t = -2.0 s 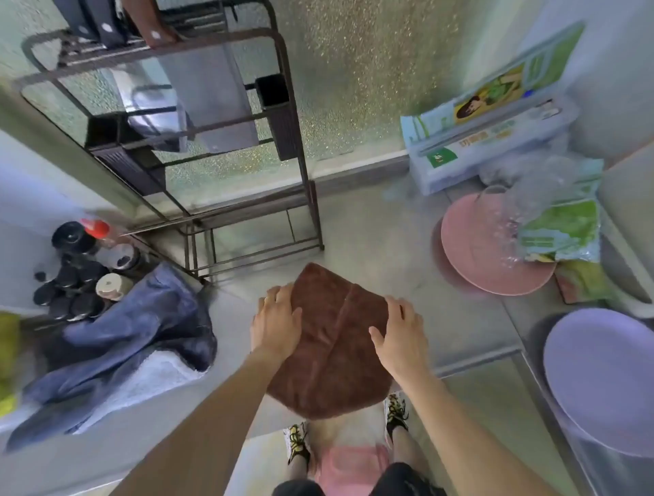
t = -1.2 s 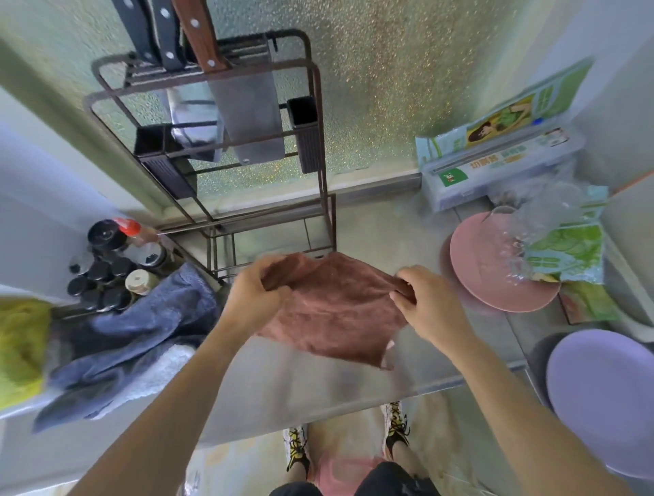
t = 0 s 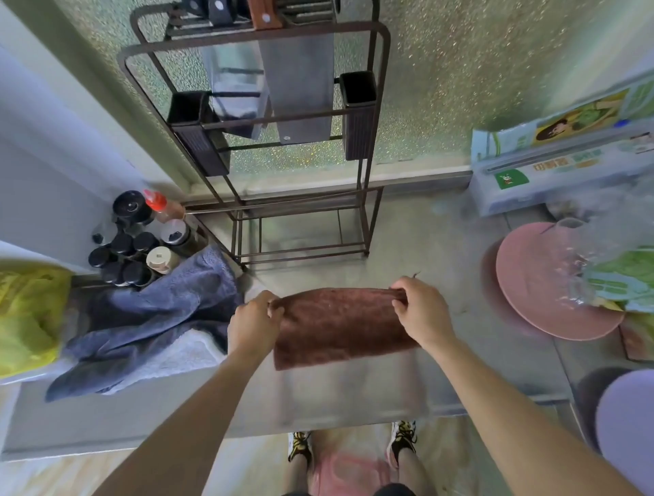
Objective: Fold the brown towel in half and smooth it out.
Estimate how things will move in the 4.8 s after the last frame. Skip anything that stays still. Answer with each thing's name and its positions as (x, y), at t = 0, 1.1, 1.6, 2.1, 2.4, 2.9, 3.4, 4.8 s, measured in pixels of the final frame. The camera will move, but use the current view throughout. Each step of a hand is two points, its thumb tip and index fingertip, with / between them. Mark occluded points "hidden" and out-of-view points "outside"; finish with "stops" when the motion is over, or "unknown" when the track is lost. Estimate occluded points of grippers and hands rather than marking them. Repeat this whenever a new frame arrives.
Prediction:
brown towel: (342, 325) (344, 340) (344, 342) (361, 335) (337, 341) (348, 358) (348, 361) (362, 336)
left hand: (280, 308)/(278, 306) (279, 364)/(277, 368) (296, 369)/(283, 386) (301, 348)/(306, 351) (287, 327)/(296, 340) (329, 328)/(318, 316) (337, 324)/(332, 306) (144, 368)/(141, 360)
right hand: (395, 302)/(393, 291) (412, 342)/(416, 344) (405, 344)/(409, 338) (411, 296)/(412, 287) (341, 375)/(337, 371) (389, 352)/(395, 362) (392, 351)/(401, 350) (227, 349)/(232, 319)

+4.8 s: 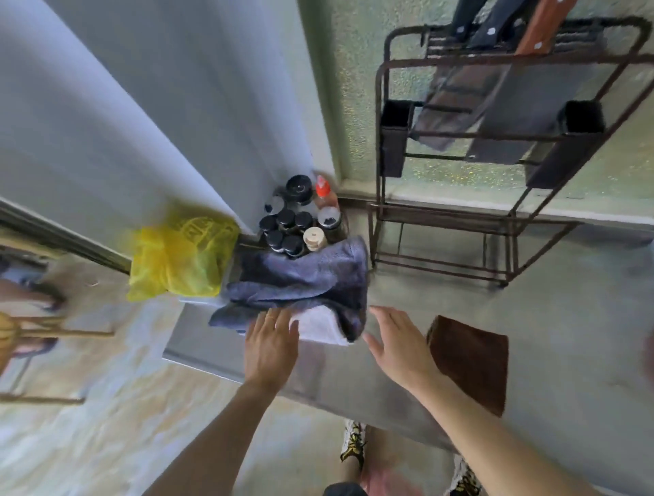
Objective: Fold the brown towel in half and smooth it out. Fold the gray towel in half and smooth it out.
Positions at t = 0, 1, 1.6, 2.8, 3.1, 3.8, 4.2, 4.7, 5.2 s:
gray towel with white fleece lining: (301, 289) (307, 298) (533, 293) (514, 357) (518, 359) (512, 370) (517, 371) outside (556, 390)
left hand: (293, 325)/(290, 317) (235, 305)/(234, 302) (452, 217)/(407, 180) (440, 389)/(434, 365) (448, 375)/(441, 377) (455, 276)/(427, 295) (446, 294)/(434, 295) (552, 283)/(535, 232) (437, 399)/(464, 398)
right hand: (365, 332)/(371, 308) (363, 304)/(353, 294) outside (625, 436)/(620, 423) (639, 447)/(628, 433) (608, 315)/(602, 329) (634, 339)/(627, 330) outside outside

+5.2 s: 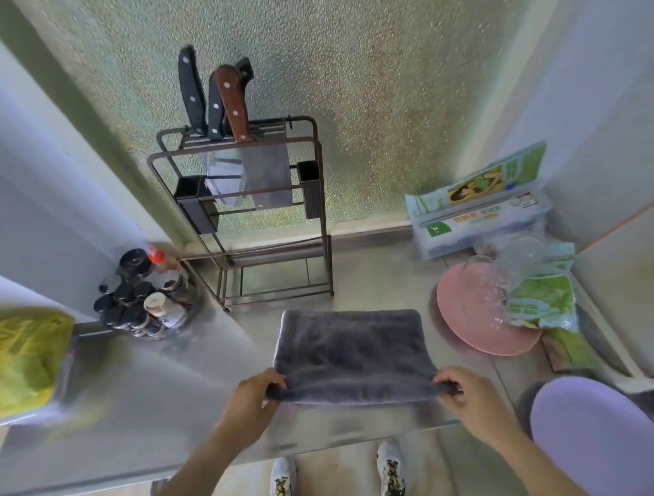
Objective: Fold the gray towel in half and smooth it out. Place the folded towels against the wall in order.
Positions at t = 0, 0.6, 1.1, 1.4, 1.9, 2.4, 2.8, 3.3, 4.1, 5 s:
gray towel with white fleece lining: (355, 356) (354, 341) (353, 346) (351, 348) (321, 332) (312, 342) (310, 352) (313, 345) (382, 315) (353, 265)
left hand: (274, 403)/(286, 390) (291, 311)/(283, 307) (301, 311)/(287, 304) (354, 344)/(355, 321) (311, 325)/(318, 320) (277, 325)/(267, 306) (287, 340)/(288, 323) (285, 327)/(276, 341) (359, 293)/(356, 308) (367, 272)/(365, 248)
right hand: (446, 405)/(433, 388) (422, 316)/(424, 313) (410, 306)/(426, 306) (400, 336)/(403, 351) (321, 332)/(335, 312) (293, 341)/(292, 329) (299, 339)/(307, 313) (324, 315)/(333, 331) (389, 289)/(385, 290) (372, 254)/(369, 240)

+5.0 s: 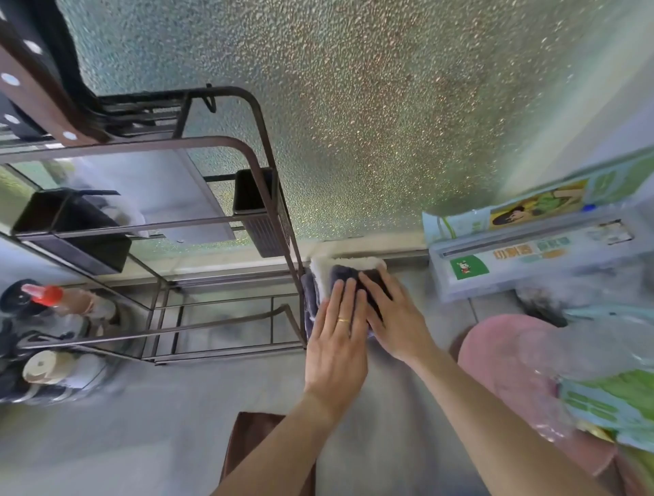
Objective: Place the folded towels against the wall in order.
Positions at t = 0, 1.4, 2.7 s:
brown towel: (259, 445) (359, 396) (347, 296)
gray towel with white fleece lining: (345, 291) (373, 282) (373, 282)
left hand: (356, 335)/(355, 296) (330, 414)/(324, 378) (338, 316)/(328, 275)
right hand: (367, 303)/(365, 277) (387, 388)/(390, 388) (356, 304)/(359, 275)

